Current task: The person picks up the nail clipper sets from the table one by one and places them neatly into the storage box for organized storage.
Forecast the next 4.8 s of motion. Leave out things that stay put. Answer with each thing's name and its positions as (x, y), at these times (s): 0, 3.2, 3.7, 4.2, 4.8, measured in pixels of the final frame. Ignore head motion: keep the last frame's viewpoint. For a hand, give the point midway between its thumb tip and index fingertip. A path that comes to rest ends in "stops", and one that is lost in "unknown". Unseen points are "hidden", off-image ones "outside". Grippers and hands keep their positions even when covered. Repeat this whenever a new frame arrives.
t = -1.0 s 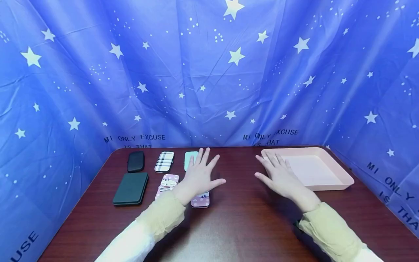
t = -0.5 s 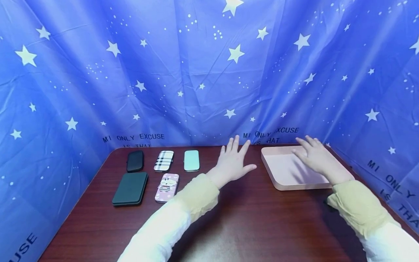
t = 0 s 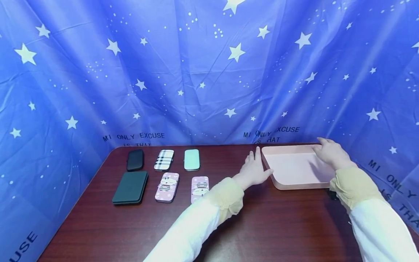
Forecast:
pink plastic tray: (305, 167) (284, 177) (275, 178) (268, 180) (258, 183)
left hand: (271, 158) (250, 176) (242, 177) (235, 180) (224, 183)

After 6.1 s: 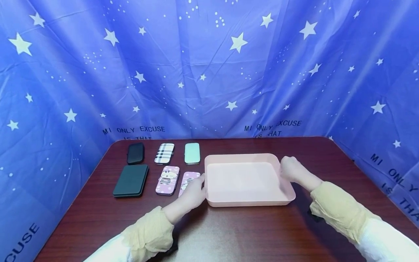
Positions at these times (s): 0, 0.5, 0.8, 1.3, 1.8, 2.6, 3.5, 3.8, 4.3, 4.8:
pink cartoon nail clipper case: (189, 183) (189, 183) (189, 183) (189, 183) (189, 183) (190, 183) (190, 183) (187, 180) (191, 169) (212, 154)
left hand: (210, 181) (209, 181) (208, 183) (207, 184) (198, 172) (200, 178) (193, 174) (190, 171) (196, 160) (214, 145)
right hand: (290, 171) (291, 176) (286, 171) (277, 161) stops

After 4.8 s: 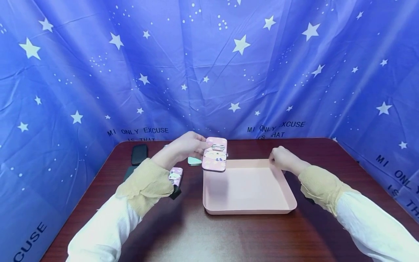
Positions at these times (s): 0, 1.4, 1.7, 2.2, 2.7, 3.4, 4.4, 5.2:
pink cartoon nail clipper case: (215, 154) (259, 172) (261, 177) (265, 179) (269, 179) (270, 180) hidden (268, 181)
left hand: (217, 146) (261, 167) (263, 172) (267, 173) stops

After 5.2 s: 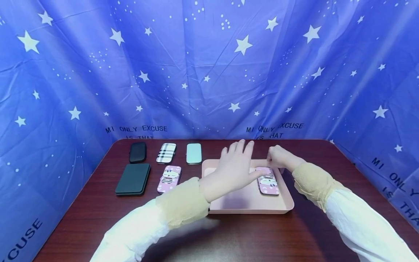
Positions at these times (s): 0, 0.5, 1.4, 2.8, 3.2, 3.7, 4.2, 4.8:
left hand: (265, 156) (245, 162) (202, 165) (174, 169) (177, 172) (176, 172) stops

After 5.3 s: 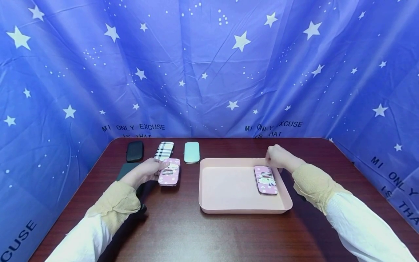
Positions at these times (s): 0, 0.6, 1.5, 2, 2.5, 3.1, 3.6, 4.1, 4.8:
pink cartoon nail clipper case: (170, 172) (173, 167) (190, 158) (205, 152) (220, 152) (240, 157) (245, 168) (244, 179) (246, 181)
left hand: (174, 166) (177, 160) (194, 150) (208, 144) (222, 144) (242, 150) (247, 163) (248, 173) (248, 177)

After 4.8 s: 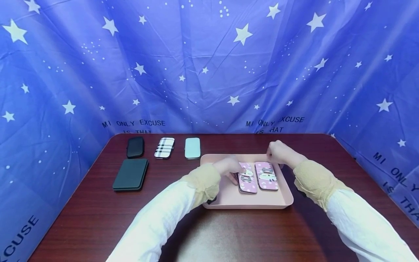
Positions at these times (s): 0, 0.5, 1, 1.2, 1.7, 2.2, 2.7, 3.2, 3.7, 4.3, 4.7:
left hand: (249, 174) (248, 175) (246, 173) (246, 173) (246, 173) (254, 173) (252, 155) (253, 159) (243, 168) (212, 172) unknown

